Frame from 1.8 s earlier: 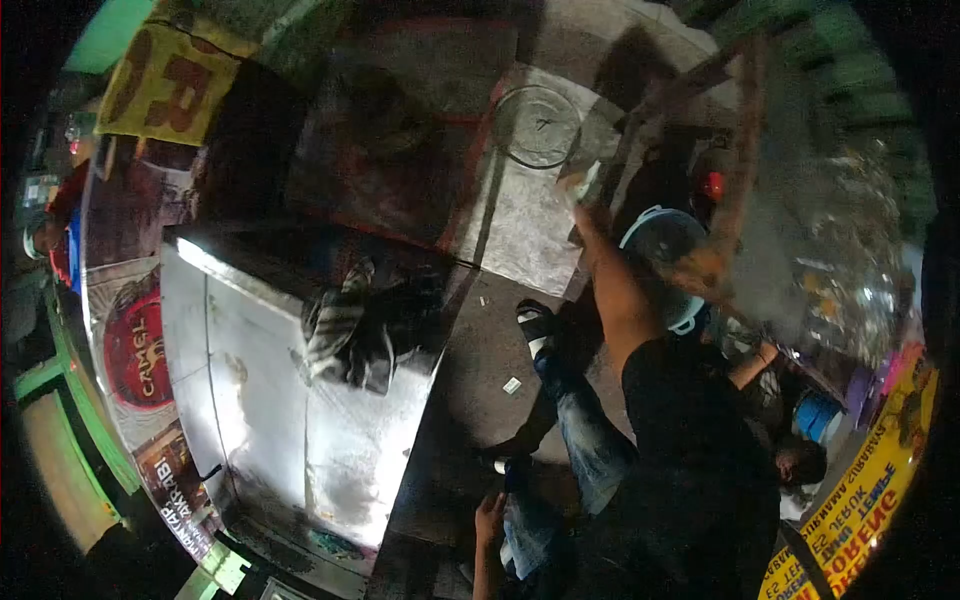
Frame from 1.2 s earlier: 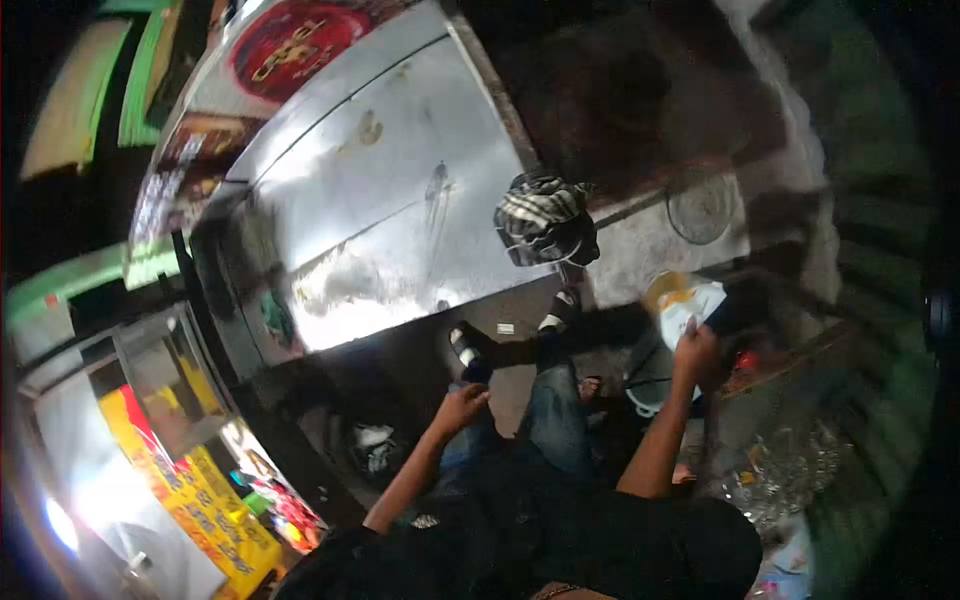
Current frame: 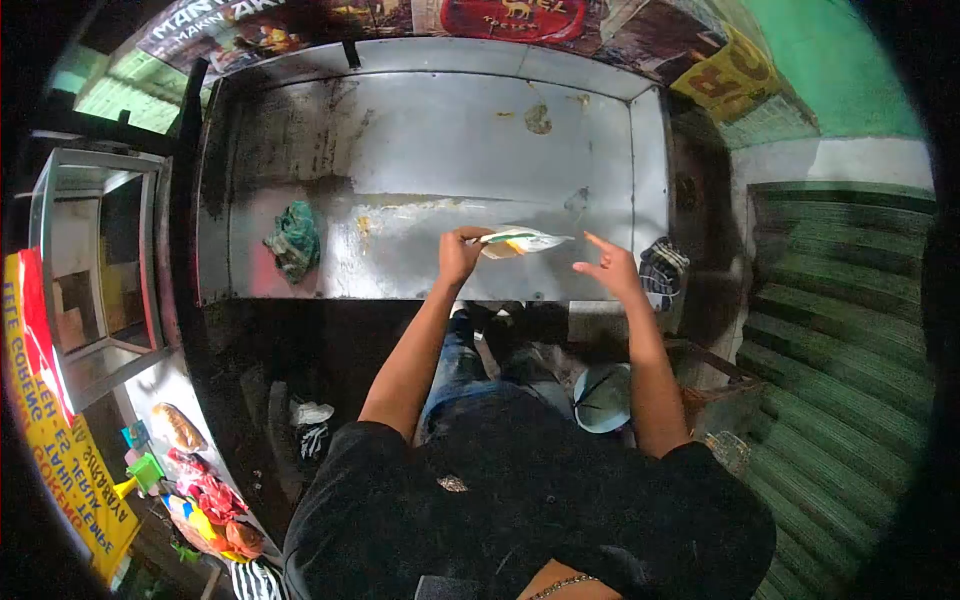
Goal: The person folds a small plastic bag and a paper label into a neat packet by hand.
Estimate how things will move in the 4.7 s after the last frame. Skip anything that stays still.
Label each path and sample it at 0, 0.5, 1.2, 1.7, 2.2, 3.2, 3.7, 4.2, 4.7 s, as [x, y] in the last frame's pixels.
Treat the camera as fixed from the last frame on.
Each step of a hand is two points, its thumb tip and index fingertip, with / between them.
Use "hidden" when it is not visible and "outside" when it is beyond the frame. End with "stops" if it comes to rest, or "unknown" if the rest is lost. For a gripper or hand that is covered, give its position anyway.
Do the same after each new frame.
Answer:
left hand: [486, 240]/[489, 231] [476, 243]/[473, 234] [491, 242]/[488, 244] [511, 258]/[509, 241] [506, 250]/[504, 232] [512, 261]/[511, 227] [520, 238]/[520, 224] [521, 223]/[517, 216] [519, 216]/[517, 218]
right hand: [577, 266]/[587, 235] [543, 248]/[555, 259] [531, 242]/[530, 240] [517, 249]/[519, 265] [519, 265]/[530, 240] [509, 240]/[511, 237] [517, 243]/[525, 224] [510, 253]/[527, 227] [509, 254]/[533, 224]

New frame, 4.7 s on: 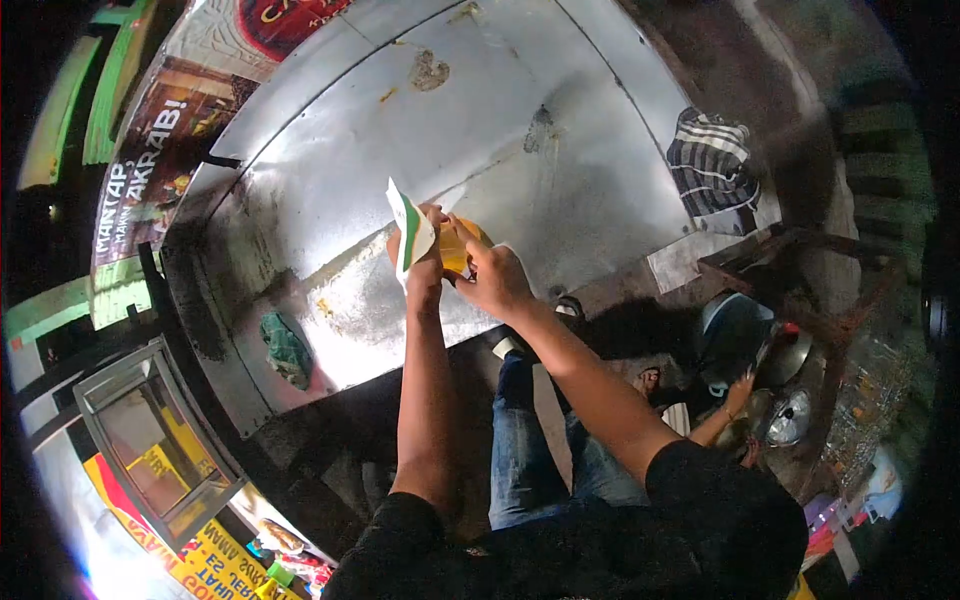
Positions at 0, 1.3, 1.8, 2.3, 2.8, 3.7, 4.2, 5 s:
plastic pouch of yellow oil with white and green top: [437, 240] outside outside [216, 576] [308, 515] [247, 574] [194, 544] [162, 525]
thin red rubber band: hidden hidden outside [187, 555] [171, 505] [222, 537] outside outside
left hand: [435, 216]/[437, 219] outside/[200, 558] unknown
right hand: [450, 275]/[459, 214] outside/[219, 587] outside [135, 544]/[151, 554] [147, 491]/[121, 468] [233, 541]/[211, 525] outside outside

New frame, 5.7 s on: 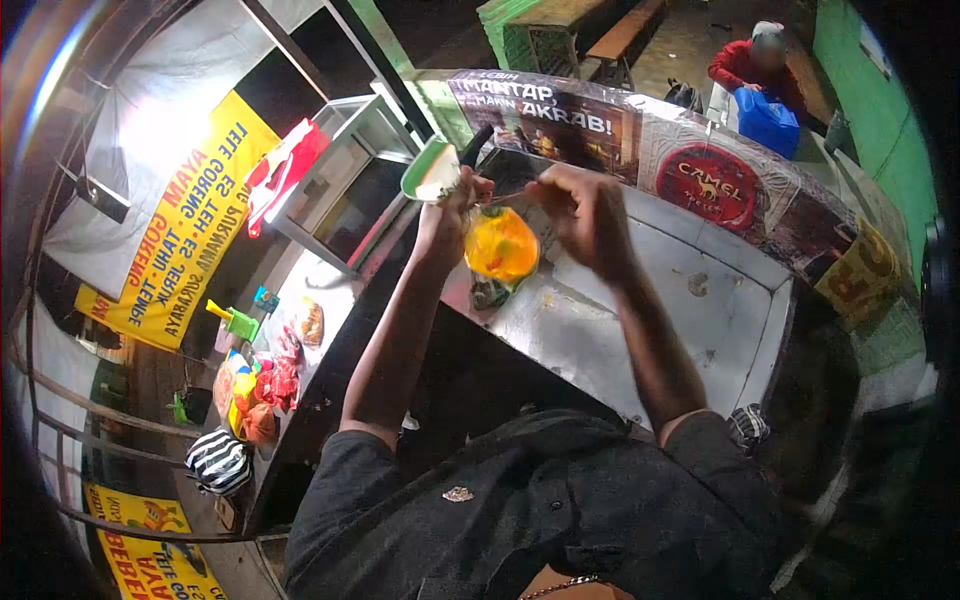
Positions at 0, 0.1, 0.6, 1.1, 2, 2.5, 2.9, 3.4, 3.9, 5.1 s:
plastic pouch of yellow oil with white and green top: [480, 222] [489, 218] [546, 287] [513, 242] [499, 256] [533, 284] [542, 284] [545, 292] [570, 297] [532, 355]
thin red rubber band: [507, 196] [512, 207] [550, 201] [516, 289] [507, 246] [539, 269] [550, 287] [558, 309] [577, 285] hidden
left hand: [465, 170]/[480, 177] [468, 166]/[477, 174] [551, 262]/[551, 255] [495, 198]/[497, 209] [491, 211]/[505, 216] [532, 248]/[533, 240] [542, 244]/[558, 250] [545, 251]/[564, 249] [574, 255]/[583, 272] [558, 302]/[547, 290]
right hand: [535, 188]/[545, 190] [534, 197]/[534, 209] [560, 150]/[567, 161] [524, 311]/[531, 320] [512, 269]/[523, 246] [558, 268]/[552, 260] [554, 293]/[555, 276] [581, 313]/[590, 310] [594, 285]/[590, 254] [511, 282]/[510, 274]

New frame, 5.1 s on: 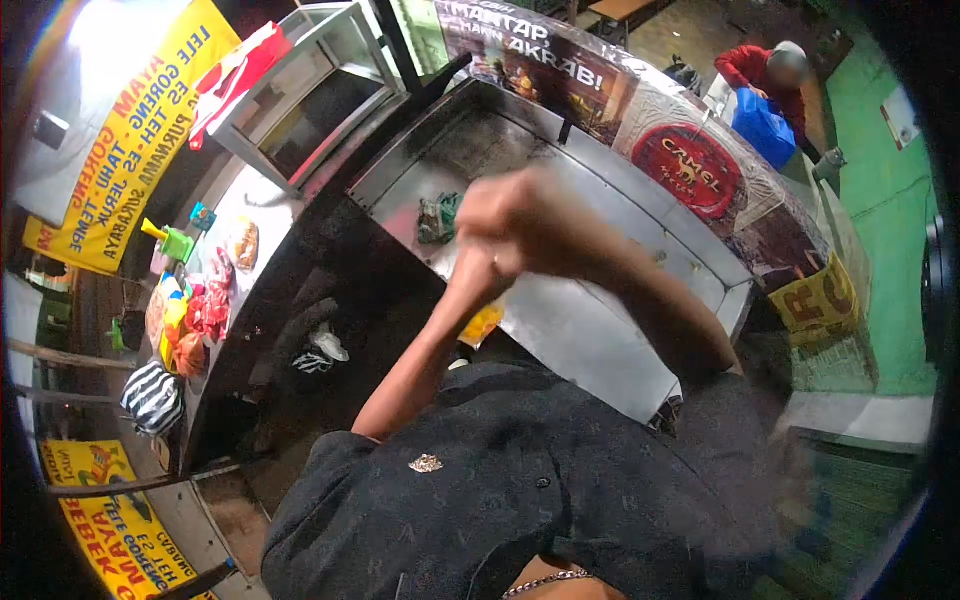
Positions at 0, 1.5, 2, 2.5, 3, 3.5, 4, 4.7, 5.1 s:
plastic pouch of yellow oil with white and green top: [480, 312] [498, 265] [478, 241] [488, 168] [476, 184] [472, 131] [473, 127] [482, 142] [493, 151]
left hand: [517, 259]/[507, 243] [513, 261]/[507, 242] [483, 218]/[485, 223] [491, 131]/[508, 133] [526, 125]/[556, 143] [469, 41]/[494, 52] [479, 37]/[477, 35] [514, 56]/[523, 103] [521, 80]/[523, 138]
right hand: [480, 244]/[479, 234] [492, 249]/[495, 240] [485, 210]/[500, 170] [466, 223]/[511, 162] [516, 228]/[473, 163] [432, 243]/[516, 154] [458, 202]/[520, 148] [512, 243]/[519, 145] [551, 231]/[505, 151]

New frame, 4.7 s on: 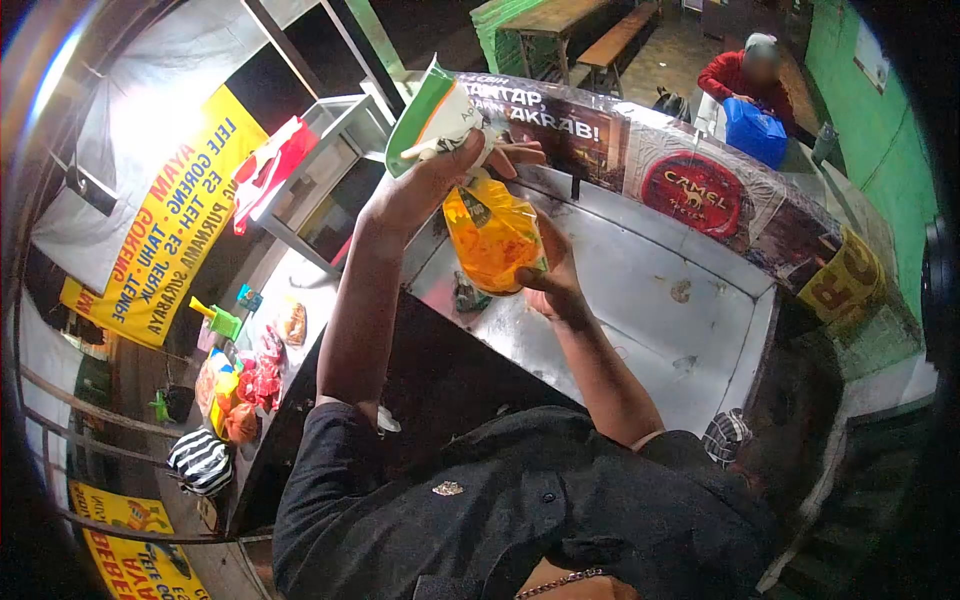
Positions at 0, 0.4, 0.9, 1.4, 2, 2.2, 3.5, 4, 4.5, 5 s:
plastic pouch of yellow oil with white and green top: [480, 202] [492, 209] [494, 246] [527, 304] [549, 327] [560, 340] [588, 272] [570, 275] [552, 294] [599, 262]
thin red rubber band: hidden hidden hidden [617, 355] [582, 319] [559, 317] [579, 237] [596, 214] [595, 226] [547, 298]
left hand: [485, 136]/[501, 168] [498, 152]/[512, 195] [498, 169]/[514, 180] [517, 265]/[513, 278] [547, 298]/[549, 306] [556, 304]/[556, 315] [585, 229]/[578, 235] [561, 225]/[557, 243] [542, 251]/[541, 263] [598, 218]/[592, 230]
right hand: [517, 276]/[514, 202] [548, 263]/[506, 209] [632, 224]/[618, 216] [620, 360]/[618, 353] [589, 314]/[587, 316] [565, 315]/[562, 320] [588, 218]/[585, 220] [623, 194]/[643, 194] [639, 191]/[656, 198] [557, 311]/[542, 316]

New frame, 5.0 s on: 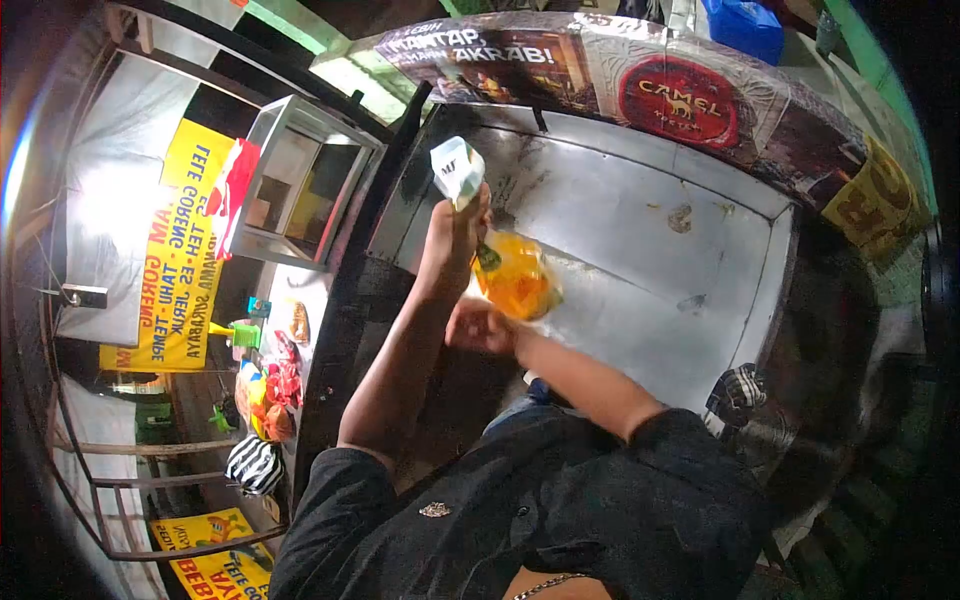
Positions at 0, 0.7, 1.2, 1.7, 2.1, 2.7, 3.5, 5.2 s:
plastic pouch of yellow oil with white and green top: [498, 249] [480, 227] [478, 188] [470, 196] [442, 176] [369, 222] [349, 240] [542, 315]
thin red rubber band: [466, 288] [454, 256] [442, 224] hidden hidden hidden hidden hidden
left hand: [485, 196]/[485, 209] [464, 164]/[471, 186] [450, 117]/[457, 142] [410, 167]/[418, 174] [429, 132]/[441, 147] [123, 193]/[227, 267] [315, 192]/[338, 215] [536, 312]/[547, 317]
right hand: [475, 304]/[462, 311] [447, 227]/[441, 238] [455, 243]/[432, 253] [468, 191]/[457, 176] [449, 173]/[455, 168] [355, 187]/[344, 181] [341, 212]/[344, 212] [547, 324]/[547, 324]

